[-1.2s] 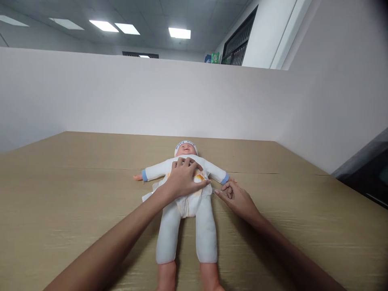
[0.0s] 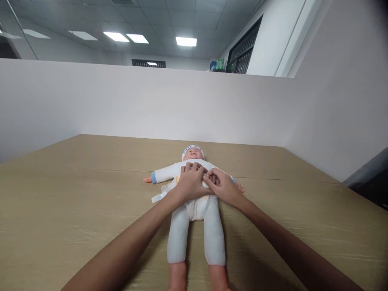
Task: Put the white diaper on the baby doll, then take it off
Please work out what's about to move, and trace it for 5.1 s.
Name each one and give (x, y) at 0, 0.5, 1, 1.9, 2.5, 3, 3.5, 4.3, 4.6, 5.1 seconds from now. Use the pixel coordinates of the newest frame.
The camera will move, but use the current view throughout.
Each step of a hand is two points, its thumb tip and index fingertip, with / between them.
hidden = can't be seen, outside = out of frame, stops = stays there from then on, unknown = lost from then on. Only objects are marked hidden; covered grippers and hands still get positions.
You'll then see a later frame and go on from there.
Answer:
left hand: (213, 191)/(207, 177) (215, 192)/(210, 174) (168, 187)/(167, 186) (180, 176)/(173, 186) (182, 175)/(185, 178) (183, 177)/(179, 180) (179, 182)/(178, 184) (196, 218)/(185, 219) (191, 218)/(183, 223) (191, 216)/(188, 217)
right hand: (205, 179)/(208, 182) (215, 198)/(207, 182) (216, 195)/(210, 181) (182, 185)/(191, 184) (185, 179)/(191, 185) (189, 180)/(197, 182) (200, 173)/(199, 171) (205, 216)/(210, 222) (205, 221)/(206, 220) (202, 226)/(202, 218)

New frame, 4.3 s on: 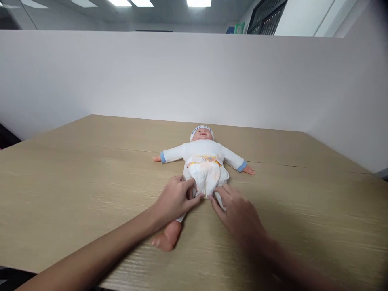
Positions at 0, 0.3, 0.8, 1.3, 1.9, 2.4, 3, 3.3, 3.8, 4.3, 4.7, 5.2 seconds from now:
left hand: (203, 195)/(192, 196) (199, 195)/(190, 199) (198, 194)/(195, 194) (199, 190)/(191, 182) (199, 185)/(198, 186) (198, 180)/(196, 185) (197, 183)/(195, 188) (197, 181)/(195, 187) (195, 181)/(190, 184) (184, 175)/(183, 169) (188, 177)/(200, 162) (188, 176)/(199, 159)
right hand: (213, 195)/(217, 200) (212, 199)/(213, 198) (209, 204)/(209, 196) (213, 194)/(219, 187) (212, 198)/(210, 190) (215, 187)/(223, 182) (212, 190)/(215, 194) (214, 188)/(217, 192) (213, 189)/(218, 193) (228, 181)/(228, 171) (221, 179)/(215, 162) (221, 181)/(215, 160)

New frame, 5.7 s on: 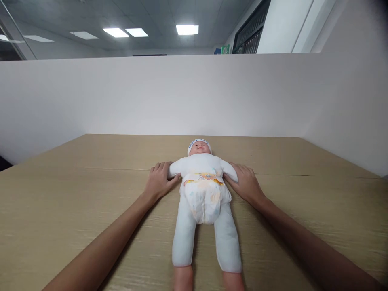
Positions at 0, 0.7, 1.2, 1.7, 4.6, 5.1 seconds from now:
baby doll in white clothes: (203, 184) outside hidden hidden outside outside
white diaper with orange print: (204, 197) (204, 197) (204, 197) outside hidden hidden
left hand: (179, 174)/(174, 166) outside unknown
right hand: (226, 175)/(228, 166) (298, 265)/(270, 228) outside outside outside outside

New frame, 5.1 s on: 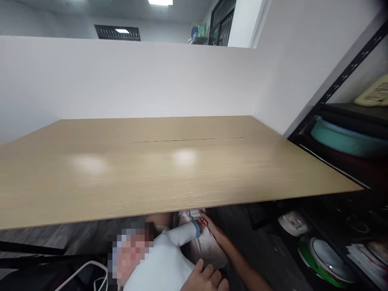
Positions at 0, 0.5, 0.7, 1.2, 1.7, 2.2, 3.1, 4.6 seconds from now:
baby doll in white clothes: (171, 273) (170, 277) (171, 280) outside outside (195, 243) (181, 186) (173, 142)
white diaper with orange print: (205, 241) (192, 247) (192, 247) (192, 247) hidden hidden hidden hidden
left hand: (208, 284)/(209, 263) (198, 275)/(201, 255) outside/(222, 283) (215, 290)/(211, 290) unknown
right hand: (197, 208)/(195, 210) (211, 207)/(205, 205) (206, 227)/(202, 209) (161, 259)/(158, 243) (200, 243)/(191, 220) (225, 199)/(222, 188) (207, 173)/(210, 169) (193, 138)/(195, 131)

